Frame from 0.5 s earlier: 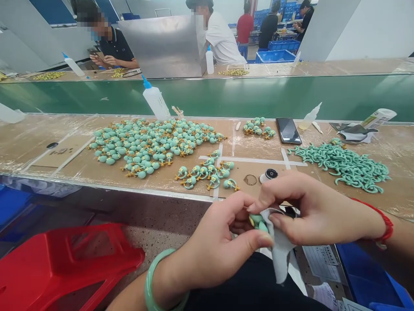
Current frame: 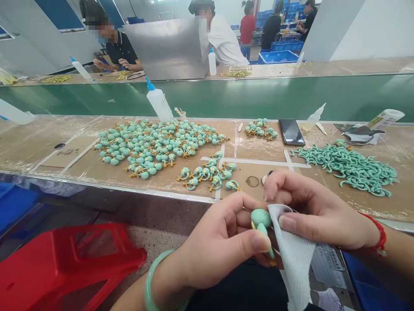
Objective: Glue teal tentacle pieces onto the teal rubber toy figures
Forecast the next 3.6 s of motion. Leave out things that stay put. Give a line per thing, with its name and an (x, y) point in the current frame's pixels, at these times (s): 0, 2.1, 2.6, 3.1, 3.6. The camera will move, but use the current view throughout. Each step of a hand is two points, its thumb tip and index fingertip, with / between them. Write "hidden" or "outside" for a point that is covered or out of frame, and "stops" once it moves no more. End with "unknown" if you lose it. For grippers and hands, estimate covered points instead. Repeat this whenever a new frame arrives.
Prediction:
teal toy figure with tentacle: (261, 225) (198, 185) (215, 186) (222, 202) (213, 203)
white wiping cloth: (294, 255) (227, 126) (227, 119) stops
left hand: (275, 241)/(270, 220) (184, 184)/(202, 177) (209, 197)/(211, 174) (214, 221)/(216, 187) (206, 222)/(209, 193)
right hand: (280, 223)/(273, 208) (226, 116)/(229, 120) (236, 213)/(249, 209) (226, 220)/(227, 201) (215, 219)/(217, 205)

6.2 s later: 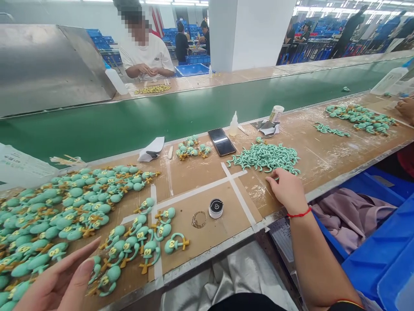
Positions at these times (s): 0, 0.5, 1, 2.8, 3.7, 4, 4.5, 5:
curved teal tentacle piece: hidden (254, 212) (219, 282) (238, 223) (223, 202) (224, 199) (221, 198) (219, 197)
teal toy figure with yellow legs: hidden hidden hidden (89, 246) (142, 288) (153, 287) (152, 286) (156, 279)
right hand: (268, 178)/(272, 179) (255, 209)/(250, 207) (222, 260)/(216, 262) (241, 232)/(243, 233) (221, 207)/(228, 203) (221, 204)/(227, 204) (217, 202)/(227, 205) (217, 202)/(226, 205)

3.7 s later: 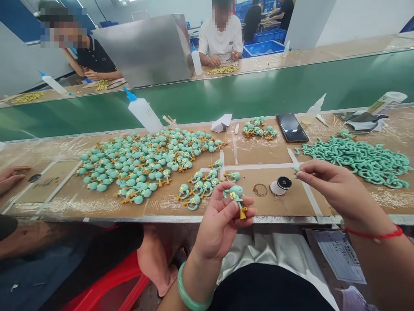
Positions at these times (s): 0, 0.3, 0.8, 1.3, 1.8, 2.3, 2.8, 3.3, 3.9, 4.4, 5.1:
curved teal tentacle piece: (297, 172) (293, 172) (290, 170) (288, 169) (288, 170) (288, 170) (290, 170) (288, 169) (286, 169) (290, 171) (290, 180)
teal toy figure with yellow legs: (237, 199) (241, 203) (238, 202) (240, 200) (226, 199) (225, 202) (240, 207) (240, 205) (236, 205) stops
left hand: (240, 202)/(233, 187) (244, 207)/(242, 188) (244, 207)/(239, 190) (244, 203)/(240, 186) (221, 199)/(231, 186) (221, 204)/(230, 190) (249, 211)/(239, 199) (250, 209)/(241, 197) (246, 205)/(238, 196) (246, 206)/(237, 197) (241, 206)/(235, 197)
right hand: (297, 173)/(298, 176) (291, 174)/(293, 178) (288, 171)/(293, 179) (287, 172)/(292, 178) (287, 173)/(292, 179) (288, 174)/(292, 179) (286, 173)/(292, 179) (285, 171)/(292, 179) (282, 170)/(291, 180) (288, 171)/(298, 181) (287, 178)/(299, 188)

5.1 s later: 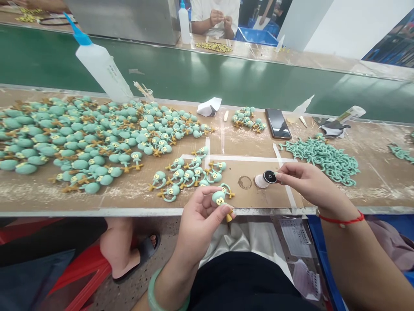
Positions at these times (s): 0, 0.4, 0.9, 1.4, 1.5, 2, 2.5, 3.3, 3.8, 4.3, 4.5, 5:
curved teal tentacle piece: (276, 175) (277, 171) (282, 194) (284, 214) (285, 217) (288, 232) (287, 256) (299, 290) (289, 308) (275, 298) (268, 292) (250, 268)
teal toy figure with yellow legs: (221, 201) (217, 197) (235, 205) (262, 217) (264, 219) (268, 224) (277, 238) (289, 264) (274, 278) (263, 270) (257, 267) (244, 250)
left hand: (229, 202)/(222, 192) (224, 200)/(216, 187) (245, 215)/(235, 189) (274, 229)/(264, 201) (279, 231)/(266, 203) (273, 236)/(272, 205) (287, 255)/(278, 222) (298, 301)/(289, 263) outside/(289, 270) outside/(270, 262) outside/(269, 260) (251, 282)/(249, 242)
right hand: (275, 174)/(283, 184) (273, 175)/(282, 185) (285, 196)/(278, 197) (289, 222)/(283, 230) (290, 226)/(285, 236) (295, 238)/(289, 246) (290, 247)/(303, 244) (298, 281)/(298, 265) (282, 291)/(270, 255) (270, 284)/(260, 246) (267, 284)/(257, 250) (251, 262)/(243, 242)

